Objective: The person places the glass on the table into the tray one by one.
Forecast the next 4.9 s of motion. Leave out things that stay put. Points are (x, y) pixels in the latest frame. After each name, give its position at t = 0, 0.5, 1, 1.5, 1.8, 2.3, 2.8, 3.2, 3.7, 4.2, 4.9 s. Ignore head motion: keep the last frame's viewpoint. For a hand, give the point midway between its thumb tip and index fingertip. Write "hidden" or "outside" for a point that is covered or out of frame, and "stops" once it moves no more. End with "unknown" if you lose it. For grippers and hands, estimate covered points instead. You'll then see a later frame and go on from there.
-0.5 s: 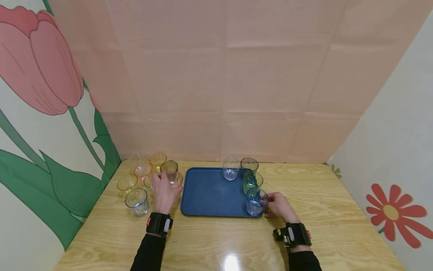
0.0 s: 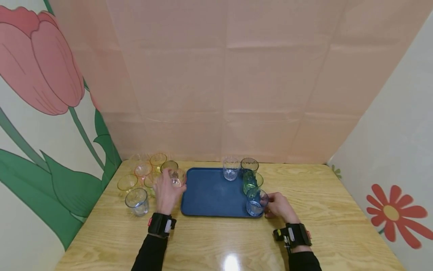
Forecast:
pink glass: (177, 179) (186, 179) (196, 179) (213, 180) (220, 180) (226, 181) (232, 182) stops
left hand: (191, 177) (199, 176) (211, 176) (227, 178) (233, 179) (239, 181) (245, 182) (246, 184) (246, 184) (240, 185) (225, 181)

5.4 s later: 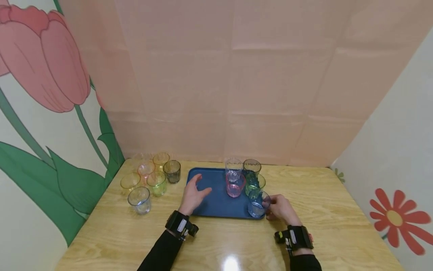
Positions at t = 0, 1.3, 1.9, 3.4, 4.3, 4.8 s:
pale blue clear glass: (139, 200) (139, 200) (139, 200) (140, 188) (143, 178) (155, 177)
left hand: (217, 181) (178, 177) (156, 182) (152, 184) (156, 175) (170, 172)

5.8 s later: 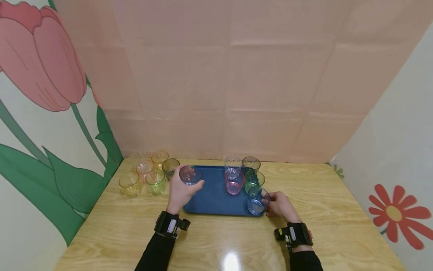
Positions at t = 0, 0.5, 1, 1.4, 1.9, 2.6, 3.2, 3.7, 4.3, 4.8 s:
pale blue clear glass: (191, 178) (207, 181) (221, 190) (228, 195) (232, 198) (235, 199) stops
left hand: (207, 173) (223, 178) (237, 190) (241, 196) (245, 198) (246, 197) (246, 196) (246, 196) (244, 198) (228, 188)

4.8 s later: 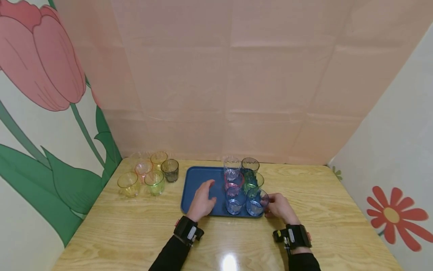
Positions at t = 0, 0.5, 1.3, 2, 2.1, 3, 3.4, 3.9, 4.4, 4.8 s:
light green glass: (155, 183) (155, 183) (155, 183) (155, 179) (155, 179) (155, 178) (158, 175) (170, 174) (186, 175) (196, 172)
left hand: (227, 189) (211, 178) (175, 171) (166, 176) (166, 176) (168, 176) (173, 171) (186, 169) (203, 170) (211, 167)

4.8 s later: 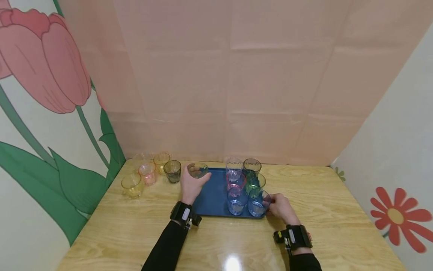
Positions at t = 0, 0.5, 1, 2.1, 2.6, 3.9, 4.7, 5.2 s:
light green glass: (198, 172) (209, 169) (213, 167) (216, 167) stops
left hand: (213, 167) (223, 165) (225, 165) (227, 166) (226, 167) (189, 162) (183, 169) (184, 168)

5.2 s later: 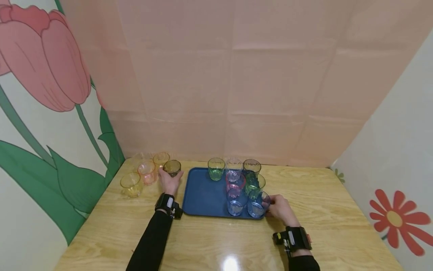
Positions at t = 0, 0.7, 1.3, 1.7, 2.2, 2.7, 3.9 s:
dark olive glass: (172, 170) (177, 171) (187, 175) (200, 178) (211, 181) (216, 183) (216, 183)
left hand: (183, 168) (189, 168) (202, 172) (216, 177) (225, 180) (229, 181) (224, 182)

